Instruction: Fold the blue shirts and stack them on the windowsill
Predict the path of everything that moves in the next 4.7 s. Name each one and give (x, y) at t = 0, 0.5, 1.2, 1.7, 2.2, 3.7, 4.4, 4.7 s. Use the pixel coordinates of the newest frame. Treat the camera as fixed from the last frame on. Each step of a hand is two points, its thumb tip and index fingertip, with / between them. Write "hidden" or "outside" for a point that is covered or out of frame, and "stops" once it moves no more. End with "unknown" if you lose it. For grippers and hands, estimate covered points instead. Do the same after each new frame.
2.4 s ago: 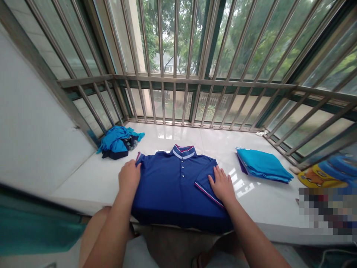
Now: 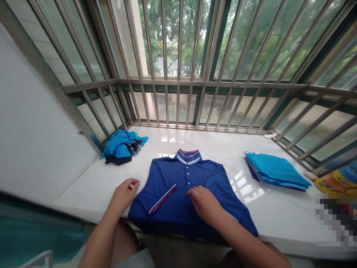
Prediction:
navy polo shirt with striped trim: (187, 197) (188, 195) (186, 201) (186, 202) (187, 202) (192, 199) (193, 190) (196, 202)
left hand: (139, 182)/(140, 183) (163, 164)/(164, 159) (151, 182)/(154, 180) (155, 174)/(158, 174) (150, 171)/(153, 167) (156, 170)/(159, 166) (159, 154)/(158, 155) (142, 209)/(150, 202)
right hand: (192, 196)/(187, 195) (198, 162)/(200, 158) (219, 199)/(217, 200) (220, 176)/(213, 176) (232, 185)/(227, 183) (231, 183)/(226, 178) (230, 163)/(227, 160) (256, 215)/(242, 202)

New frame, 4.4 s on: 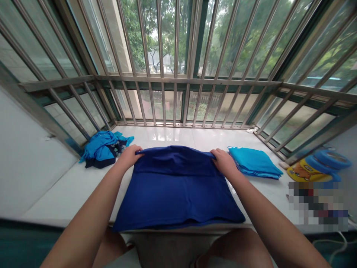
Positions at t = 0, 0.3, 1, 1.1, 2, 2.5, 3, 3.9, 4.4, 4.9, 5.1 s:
navy polo shirt with striped trim: (177, 188) (180, 199) (177, 205) (183, 204) (182, 203) (229, 151) (257, 161) (260, 164) stops
bright blue marathon T-shirt: (102, 145) (102, 145) (102, 145) (102, 145) (102, 145) (102, 145) (102, 145) (102, 144) (173, 194) (179, 201) (182, 206)
left hand: (143, 155)/(142, 155) (125, 212)/(134, 204) (121, 231)/(134, 218) (127, 233)/(140, 218) (140, 216)/(144, 210) (165, 198)/(167, 184) (161, 195)/(164, 185) (105, 142)/(104, 144) unknown
right hand: (213, 158)/(210, 156) (236, 205)/(224, 195) (228, 195)/(233, 200) (235, 192)/(239, 197) (166, 221)/(157, 208) (252, 128)/(244, 127) (256, 168)/(267, 161) (214, 207)/(211, 194) (185, 204)/(188, 193) (187, 207)/(186, 206) (195, 208)/(192, 209)

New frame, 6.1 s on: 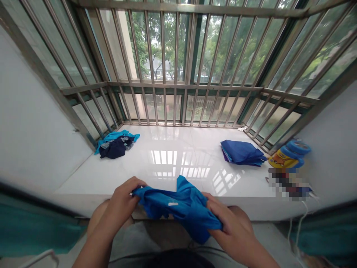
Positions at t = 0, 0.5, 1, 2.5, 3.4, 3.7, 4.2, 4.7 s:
bright blue marathon T-shirt: (181, 206) (165, 216) (172, 178) stops
left hand: (139, 195)/(146, 190) (103, 193)/(105, 187) (134, 141)/(129, 142) (145, 168)/(140, 163) (134, 161)/(133, 163) (151, 177)/(152, 169) (136, 177)/(139, 175) (137, 168)/(138, 173)
right hand: (204, 223)/(206, 224) (214, 226)/(209, 209) (215, 139)/(214, 145) (196, 164)/(197, 157) (170, 165)/(176, 157) stops

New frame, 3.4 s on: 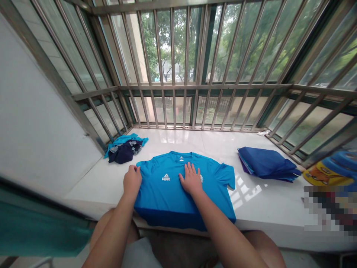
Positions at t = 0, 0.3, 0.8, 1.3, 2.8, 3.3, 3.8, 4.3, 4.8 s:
left hand: (141, 168)/(140, 170) (158, 187)/(159, 177) (142, 186)/(146, 183) (143, 176)/(145, 181) (185, 169)/(183, 160) stops

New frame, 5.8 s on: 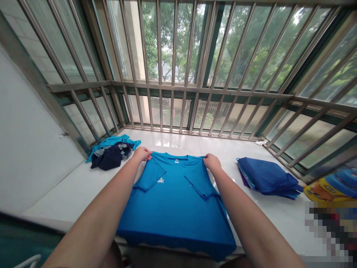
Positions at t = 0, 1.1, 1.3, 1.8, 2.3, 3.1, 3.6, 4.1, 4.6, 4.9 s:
left hand: (158, 150)/(152, 152) (162, 180)/(159, 169) (162, 176)/(158, 166) (158, 172)/(158, 170) (157, 193)/(157, 191) (150, 188)/(156, 185) (155, 192)/(159, 190) (143, 179)/(141, 179) (139, 177)/(137, 173) (141, 179)/(141, 178)
right hand: (205, 159)/(205, 159) (197, 186)/(200, 176) (197, 181)/(200, 172) (211, 175)/(211, 179) (210, 177)/(210, 178) (214, 180)/(209, 176) (191, 197)/(190, 190) (191, 199)/(190, 198) (196, 191)/(196, 191) (208, 189)/(210, 184)

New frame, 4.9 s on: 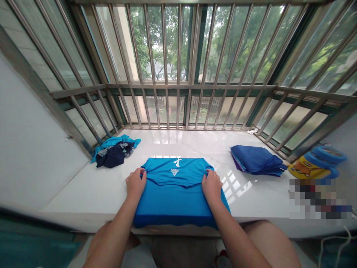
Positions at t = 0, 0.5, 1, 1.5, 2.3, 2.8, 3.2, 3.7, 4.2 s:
left hand: (145, 172)/(144, 171) (144, 172)/(145, 173) (144, 172)/(144, 174) (142, 166)/(143, 168) (147, 148)/(146, 147) (138, 201)/(144, 196) (142, 185)/(140, 185) (156, 195)/(155, 182) (161, 182)/(160, 172)
right hand: (205, 175)/(206, 171) (209, 168)/(209, 167) (209, 163)/(209, 163) (207, 159)/(209, 162) (209, 147)/(208, 146) (216, 200)/(213, 197) (208, 180)/(208, 180) (193, 196)/(198, 182) (199, 184)/(203, 172)

